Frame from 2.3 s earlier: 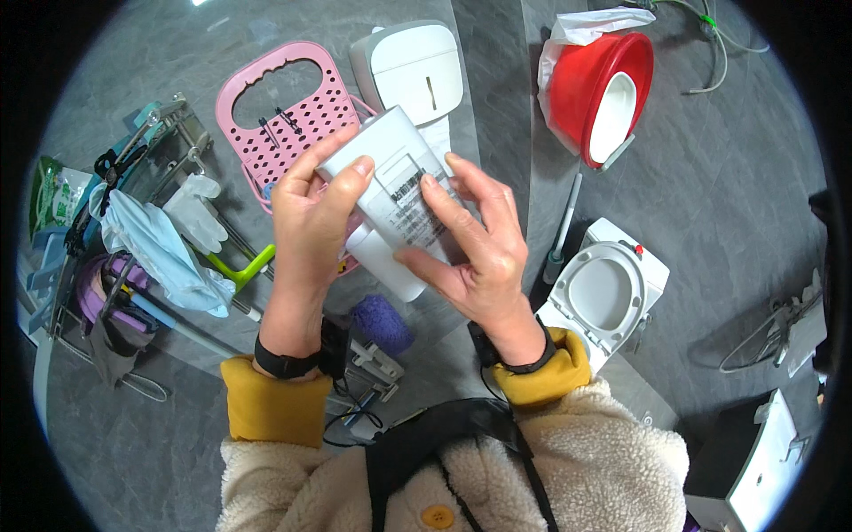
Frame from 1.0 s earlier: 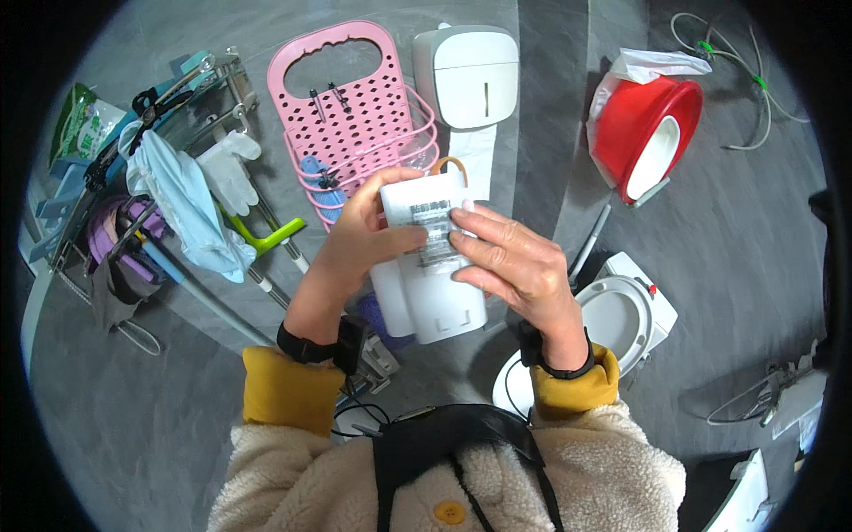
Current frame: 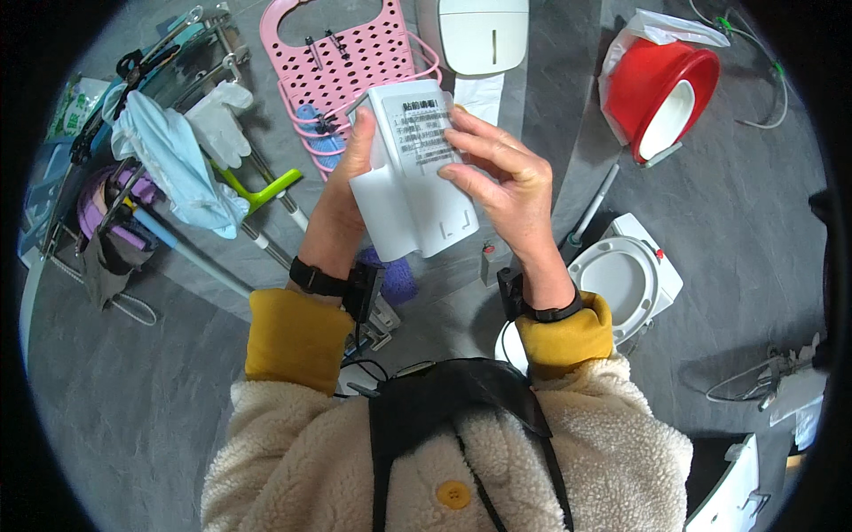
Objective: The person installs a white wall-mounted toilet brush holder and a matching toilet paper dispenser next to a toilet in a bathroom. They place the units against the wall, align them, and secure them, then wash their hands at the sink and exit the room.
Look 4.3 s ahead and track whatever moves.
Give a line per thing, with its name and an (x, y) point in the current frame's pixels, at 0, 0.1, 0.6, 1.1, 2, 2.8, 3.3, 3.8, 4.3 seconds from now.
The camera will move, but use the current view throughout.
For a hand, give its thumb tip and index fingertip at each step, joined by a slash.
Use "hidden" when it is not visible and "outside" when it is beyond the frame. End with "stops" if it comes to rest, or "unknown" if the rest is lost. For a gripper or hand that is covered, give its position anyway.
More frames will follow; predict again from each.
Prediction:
white plastic wall-mount holder: (410, 170) (417, 167) (433, 149) (400, 156) hidden (159, 24) (157, 14) (157, 14) hidden
left hand: (349, 109)/(430, 103) (360, 105)/(436, 103) (380, 83)/(449, 84) (333, 103)/(413, 91) unknown
right hand: (442, 172)/(445, 135) (456, 172)/(458, 139) (475, 230)/(481, 194) (449, 218)/(440, 200) (455, 224)/(447, 210) (478, 241)/(474, 229) (586, 303)/(588, 288) (588, 478)/(595, 467) outside

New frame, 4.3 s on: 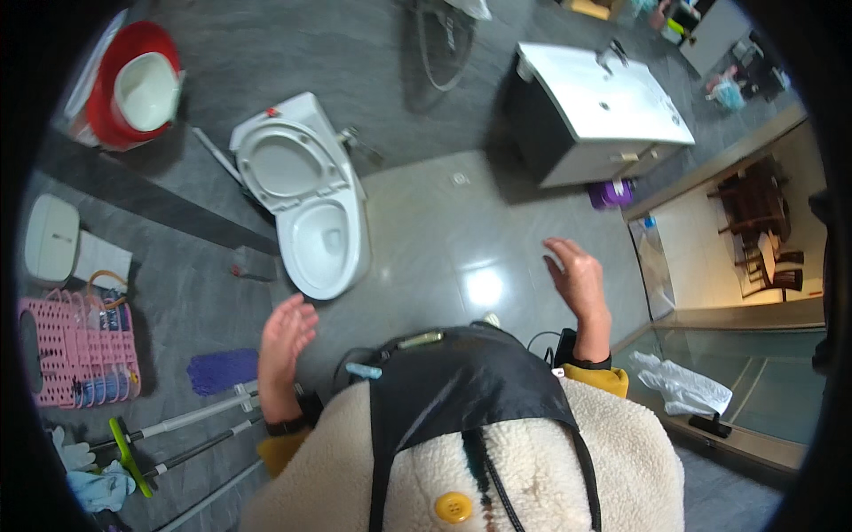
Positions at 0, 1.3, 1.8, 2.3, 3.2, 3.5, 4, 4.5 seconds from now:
left hand: (296, 310)/(300, 298) (604, 82)/(603, 87) (609, 78)/(607, 83) (601, 80)/(606, 80) (600, 97)/(604, 103) (600, 91)/(603, 98) (606, 107)/(601, 105) (612, 93)/(606, 93)
right hand: (550, 260)/(548, 244) (690, 173)/(690, 166) (651, 101)/(644, 97) (616, 68)/(610, 65) (604, 90)/(597, 94) (607, 94)/(602, 97) (591, 94)/(588, 100) (590, 91)/(589, 97)

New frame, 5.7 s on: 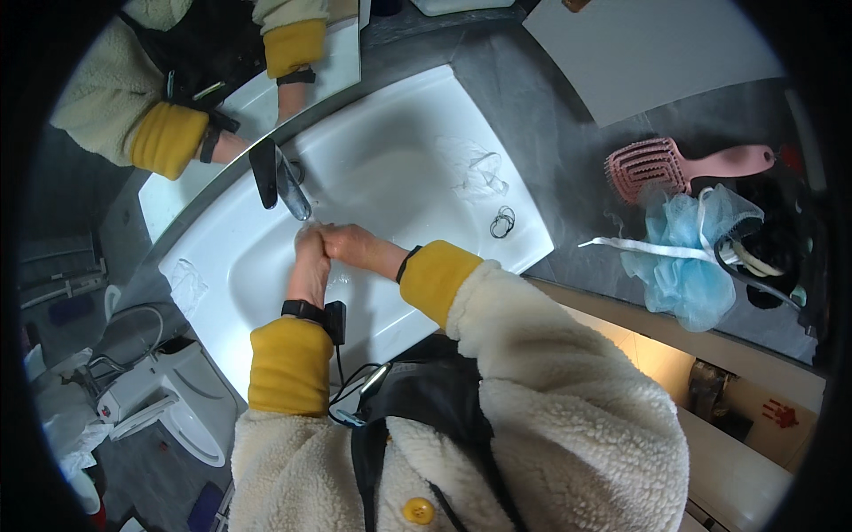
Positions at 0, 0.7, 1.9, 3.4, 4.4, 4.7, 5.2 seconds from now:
crumpled white tissue: (475, 170) (475, 170) (299, 302) (537, 422) (559, 304) (544, 225) (574, 277)
left hand: (309, 216)/(320, 217) (293, 226)/(299, 222) (286, 270)/(304, 266) (551, 395)/(559, 377) (405, 398)/(404, 377) (404, 396)/(404, 368) (524, 370)/(541, 350)
right hand: (319, 244)/(315, 236) (375, 231)/(382, 218) (288, 288)/(293, 292) (535, 411)/(532, 397) (560, 272)/(545, 274) (521, 213)/(529, 212) (552, 373)/(561, 356)

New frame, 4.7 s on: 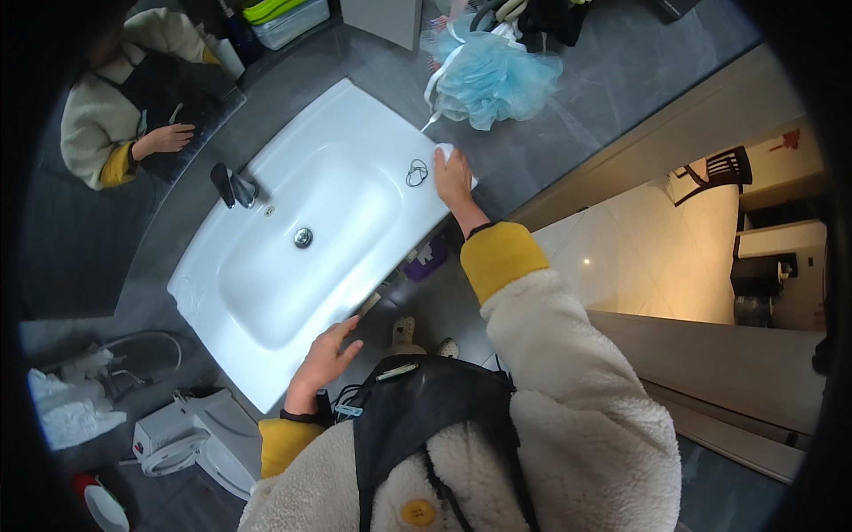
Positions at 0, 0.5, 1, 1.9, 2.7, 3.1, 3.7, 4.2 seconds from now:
crumpled white tissue: (446, 154) (484, 182) hidden hidden hidden hidden hidden hidden
left hand: (360, 345)/(357, 318) (476, 294)/(491, 271) (711, 307)/(728, 282) (755, 294)/(784, 249) (808, 197)/(814, 188) (755, 119)/(753, 107) (596, 7)/(595, 5) outside
right hand: (435, 160)/(450, 160) (538, 312)/(543, 293) (609, 392)/(618, 384) (636, 306)/(639, 293) (817, 290)/(816, 284) (781, 204)/(777, 201) (675, 54)/(673, 55) outside

